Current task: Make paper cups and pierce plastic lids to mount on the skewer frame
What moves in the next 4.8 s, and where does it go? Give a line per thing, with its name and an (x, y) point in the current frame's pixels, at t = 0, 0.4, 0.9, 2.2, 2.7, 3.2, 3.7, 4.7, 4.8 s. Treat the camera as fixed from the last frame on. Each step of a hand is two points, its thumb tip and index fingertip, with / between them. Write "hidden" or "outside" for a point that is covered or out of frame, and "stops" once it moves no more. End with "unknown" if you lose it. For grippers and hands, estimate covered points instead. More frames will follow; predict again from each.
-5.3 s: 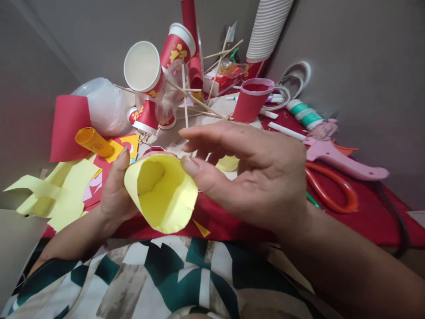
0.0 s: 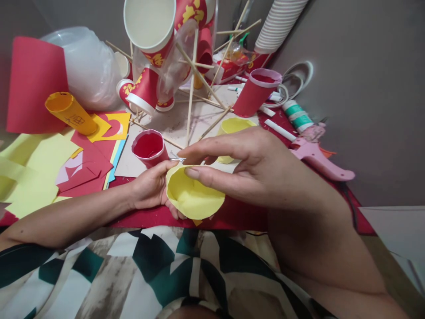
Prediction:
yellow paper cup: (195, 191) (188, 189) (185, 183) (193, 191) (194, 174) (191, 174) (190, 172) (185, 186) (185, 187)
right hand: (187, 171)/(179, 168) (188, 144)/(184, 155) (186, 145)/(183, 155) (187, 172)/(173, 178) (193, 155)/(188, 165) (190, 155)/(192, 169) (194, 152)/(196, 169) (189, 166)/(174, 159) (190, 170)/(172, 166)

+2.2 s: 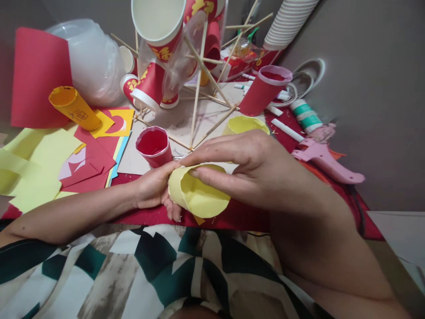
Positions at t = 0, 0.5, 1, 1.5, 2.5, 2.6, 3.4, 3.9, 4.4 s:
yellow paper cup: (198, 190) (199, 173) (197, 172) (195, 171) (190, 184) (189, 186) (189, 177) stops
left hand: (183, 162)/(199, 190) (178, 150)/(205, 177) (180, 152)/(206, 168) (175, 152)/(203, 169) (175, 154)/(195, 183) (174, 153)/(195, 183) (172, 150)/(198, 176) (172, 151)/(195, 175) (172, 149)/(194, 182)
right hand: (194, 170)/(179, 176) (200, 152)/(195, 164) (197, 152)/(198, 167) (201, 150)/(202, 167) (195, 164)/(179, 156) (196, 168)/(177, 163) (199, 160)/(189, 170) (197, 161)/(190, 174) (187, 163)/(176, 159)

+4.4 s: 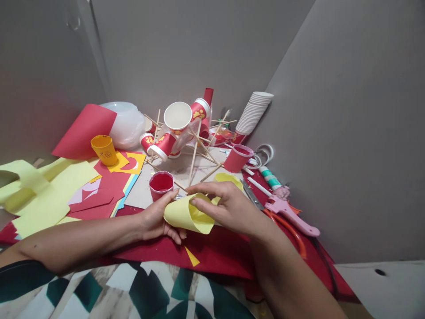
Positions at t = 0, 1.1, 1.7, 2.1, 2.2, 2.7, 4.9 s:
yellow paper cup: (189, 214) (188, 229) (188, 223) (188, 215) (188, 215) (209, 183) (167, 167)
left hand: (177, 188)/(194, 219) (180, 191)/(190, 227) (178, 192)/(194, 224) (178, 189)/(196, 219) (179, 189)/(198, 219) (173, 197)/(177, 229) unknown
right hand: (192, 200)/(183, 196) (191, 211)/(177, 213) (189, 211)/(176, 205) (200, 197)/(191, 184) (201, 196)/(193, 182) (219, 173)/(219, 175) (265, 177)/(260, 175)

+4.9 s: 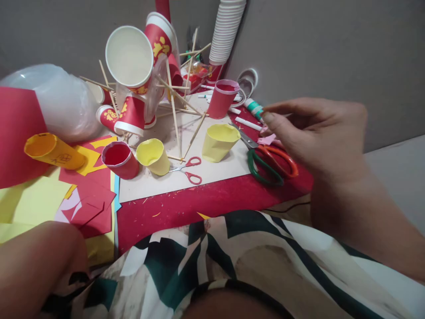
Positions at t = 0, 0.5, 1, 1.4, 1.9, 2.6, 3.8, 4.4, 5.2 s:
yellow paper cup: (219, 143) (219, 142) (217, 180) (195, 200) (194, 199) (194, 203) (153, 125) (150, 120) (147, 154)
tall red paper cup with pink rim: (222, 99) (222, 99) (222, 99) (222, 99) (222, 99) (222, 99) (245, 70) (218, 84) (225, 121)
right hand: (264, 117)/(257, 115) (229, 126)/(227, 130) (215, 154)/(219, 166) (190, 178)/(199, 186) (195, 181)/(203, 190) (198, 168)/(196, 175) (270, 56)/(276, 71) (248, 78)/(239, 93) (272, 89)/(248, 118)

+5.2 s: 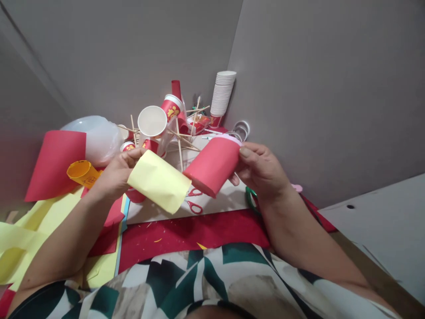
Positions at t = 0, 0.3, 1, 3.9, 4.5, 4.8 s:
yellow paper cup: (159, 182) (167, 218) (177, 230) (109, 192) (99, 189) (99, 189)
tall red paper cup with pink rim: (214, 165) (216, 207) (214, 224) (218, 147) stops
left hand: (162, 176)/(155, 163) (175, 193)/(171, 190) (187, 211)/(182, 203) (101, 185)/(100, 190) (130, 197)/(131, 185) (139, 197)/(136, 203)
right hand: (238, 151)/(231, 164) (231, 184)/(231, 195) (213, 200)/(217, 201) (180, 196)/(168, 187) (172, 196)/(171, 199) (170, 198)/(171, 200)

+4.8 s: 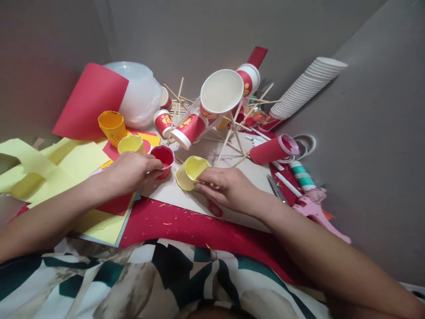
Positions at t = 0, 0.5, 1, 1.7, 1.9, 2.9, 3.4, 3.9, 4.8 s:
yellow paper cup: (193, 173) (184, 180) (180, 190) (187, 193) (186, 189) (180, 190) stops
left hand: (164, 171)/(157, 175) (166, 171)/(166, 159) (172, 176)/(166, 184) (180, 181)/(176, 185) (185, 177)/(182, 177) (178, 167)/(175, 165) (168, 127)/(163, 132) unknown
right hand: (197, 186)/(195, 188) (190, 193)/(191, 199) (191, 204)/(188, 209) (191, 180)/(195, 186) (192, 178)/(194, 183) (229, 154)/(225, 159) (211, 160)/(215, 168) (213, 161)/(217, 172) (221, 196)/(214, 199)

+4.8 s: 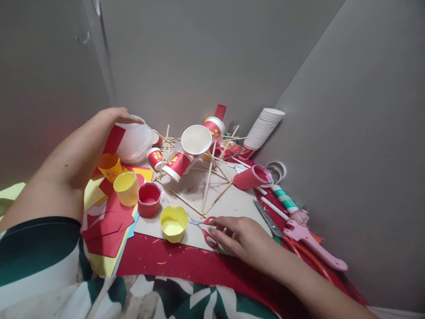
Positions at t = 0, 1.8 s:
right hand: (213, 228)/(208, 231) (199, 241)/(196, 243)

